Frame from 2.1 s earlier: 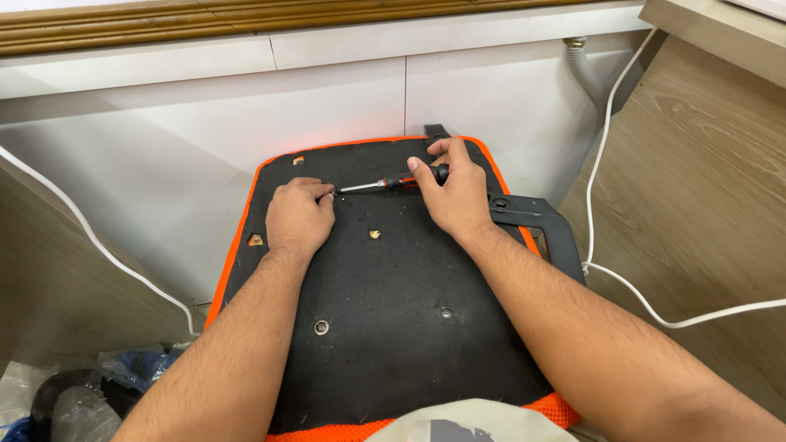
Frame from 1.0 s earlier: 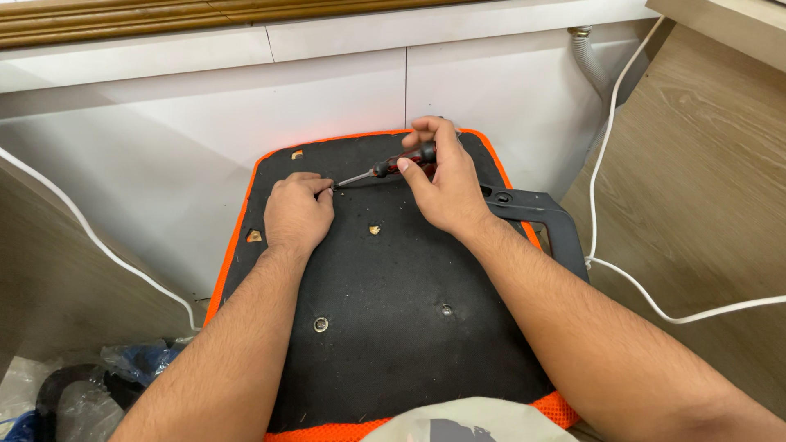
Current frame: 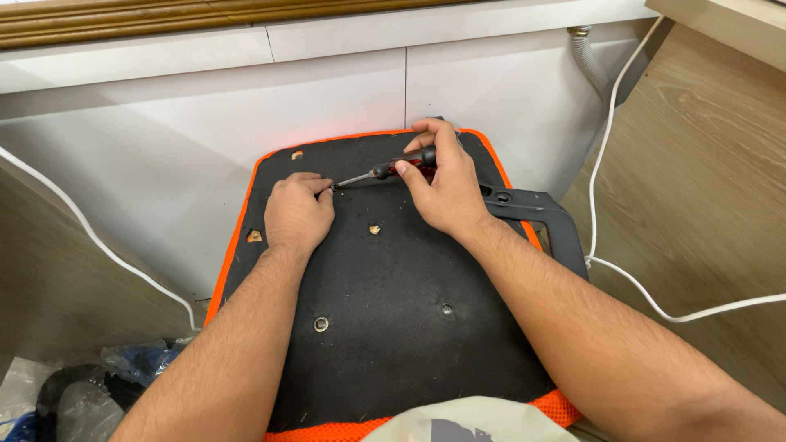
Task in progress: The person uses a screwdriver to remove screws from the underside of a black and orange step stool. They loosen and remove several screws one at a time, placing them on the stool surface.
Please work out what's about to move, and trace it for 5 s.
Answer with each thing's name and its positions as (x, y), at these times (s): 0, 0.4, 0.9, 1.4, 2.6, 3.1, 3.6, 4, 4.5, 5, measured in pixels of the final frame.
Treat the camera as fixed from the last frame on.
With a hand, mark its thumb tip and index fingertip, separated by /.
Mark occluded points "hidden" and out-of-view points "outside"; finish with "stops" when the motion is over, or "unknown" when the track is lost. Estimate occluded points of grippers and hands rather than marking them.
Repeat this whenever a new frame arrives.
red and black screwdriver: (391, 168) (395, 171) (390, 171) (389, 174) (391, 174) (387, 169) (384, 171) (385, 170) (385, 170) (375, 162)
right hand: (400, 164)/(415, 125) (410, 160)/(428, 139) (403, 170)/(415, 131) (398, 164)/(414, 131) (401, 159)/(417, 139) (395, 161)/(411, 129) (386, 165)/(404, 146) (395, 165)/(401, 141) (389, 159)/(409, 135) (370, 159)/(381, 125)

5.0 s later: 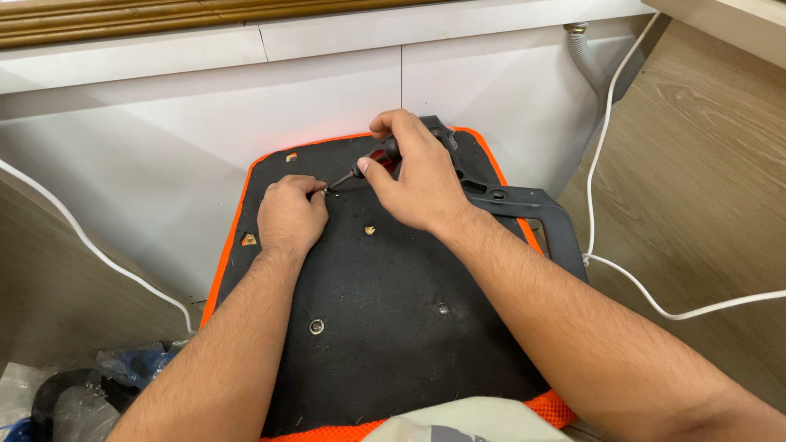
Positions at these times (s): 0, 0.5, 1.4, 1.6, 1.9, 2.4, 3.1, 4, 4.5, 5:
red and black screwdriver: (368, 162) (366, 163) (373, 169) (376, 169) (379, 169) (378, 170) (410, 158) (399, 168) stops
right hand: (363, 159)/(375, 125) (366, 166)/(376, 139) (375, 162)/(389, 120) (383, 165)/(406, 122) (384, 161)/(417, 117) (386, 166)/(407, 119) (422, 141)/(445, 122) (416, 151)/(430, 137) stops

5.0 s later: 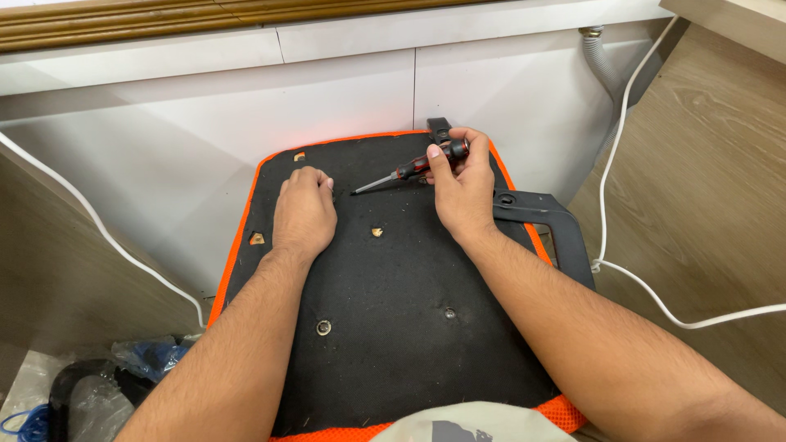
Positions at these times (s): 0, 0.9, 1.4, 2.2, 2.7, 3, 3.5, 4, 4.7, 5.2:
red and black screwdriver: (414, 167) (417, 164) (428, 176) (428, 177) (435, 176) (437, 168) (466, 143) (512, 116) (506, 129) (469, 136)
small metal screw: hidden (329, 191) (328, 197) (336, 195) (345, 197) (349, 200) (348, 194) (410, 186) (451, 176) hidden
left hand: (326, 185)/(325, 188) (323, 200)/(323, 198) (325, 199)/(334, 191) (336, 200)/(333, 194) (351, 202)/(342, 196) (352, 204)/(346, 200) (349, 199)/(347, 192) (411, 191)/(408, 182) (453, 180)/(449, 172) (447, 196)/(443, 180)
right hand: (433, 148)/(448, 134) (437, 146)/(452, 134) (451, 146)/(460, 137) (452, 144)/(461, 141) (458, 144)/(465, 143) (469, 141)/(475, 138) (488, 128)/(512, 116) (547, 88)/(568, 62) (520, 104)/(534, 75) (497, 105)/(463, 119)

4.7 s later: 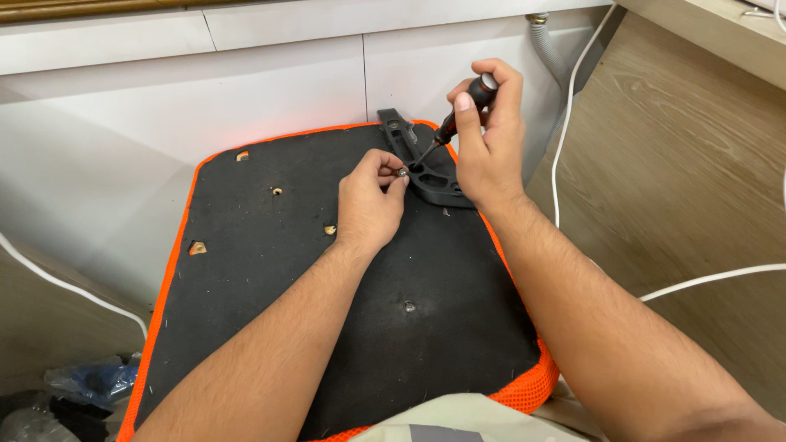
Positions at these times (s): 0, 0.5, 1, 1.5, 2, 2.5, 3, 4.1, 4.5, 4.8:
red and black screwdriver: (452, 123) (415, 131) (360, 168) (355, 170) (351, 164) (356, 169) (419, 140) (363, 69) (292, 64) (301, 65)
left hand: (404, 176)/(400, 168) (399, 192)/(394, 176) (388, 171)/(384, 181) (386, 172)/(372, 173) (377, 167)/(365, 169) (381, 164)/(355, 150) (387, 178)/(369, 150) (239, 167)/(182, 165) (268, 169)/(205, 163) (269, 165)/(210, 161)
right hand: (463, 97)/(476, 67) (440, 98)/(408, 114) (364, 151)/(355, 157) (333, 187)/(345, 158) (331, 177)/(341, 155) (378, 176)/(371, 151) (401, 147)/(407, 128) (342, 72)/(350, 59) (273, 80)/(279, 66) (280, 77)/(286, 60)

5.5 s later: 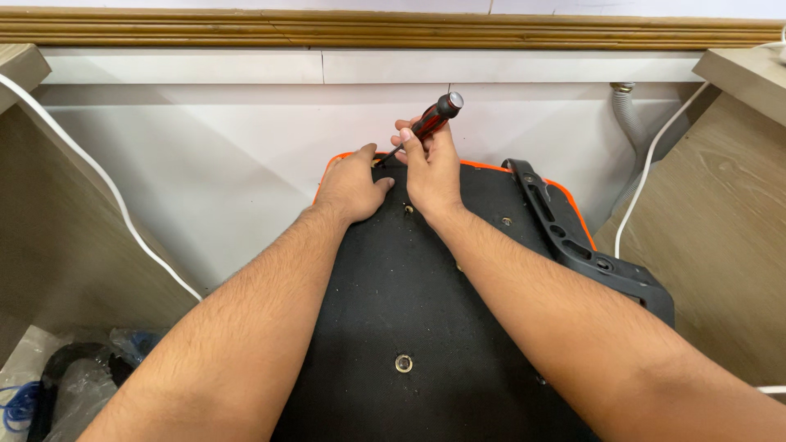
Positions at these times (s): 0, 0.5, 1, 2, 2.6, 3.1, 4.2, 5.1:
red and black screwdriver: (424, 126) (412, 111) (402, 100) (403, 103) (403, 107) (400, 100) (385, 103) (379, 100)
left hand: (388, 186)/(372, 156) (383, 188)/(368, 155) (381, 188)/(369, 157) (379, 189)/(367, 160) (384, 195)/(369, 158) (382, 194)/(368, 176) stops
right hand: (407, 131)/(410, 123) (397, 119)/(400, 114) (386, 110)/(391, 102) (388, 114)/(392, 110) (388, 115)/(391, 111) (387, 108)/(391, 103) (381, 72)/(400, 63) (393, 65)/(381, 57)

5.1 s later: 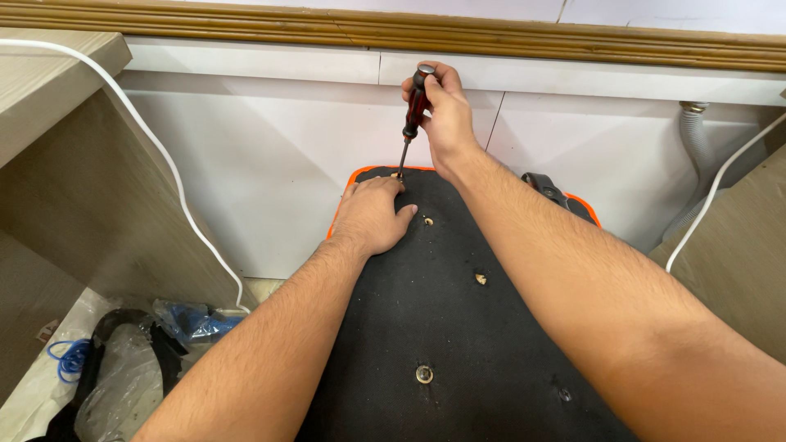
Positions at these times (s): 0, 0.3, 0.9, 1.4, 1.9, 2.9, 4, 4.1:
red and black screwdriver: (415, 113) (414, 116) (419, 119) (421, 116) (421, 120) (422, 128) stops
left hand: (413, 210)/(399, 188) (413, 213)/(400, 166) (419, 216)/(401, 154) (422, 215)/(402, 166) (423, 217)/(404, 175) (423, 217)/(407, 186) stops
right hand: (432, 78)/(420, 70) (437, 78)/(415, 82) (434, 69)/(423, 93) (454, 63)/(416, 93) (454, 68)/(425, 87) (449, 78)/(430, 96) (459, 69)/(430, 87) (462, 73)/(439, 92)

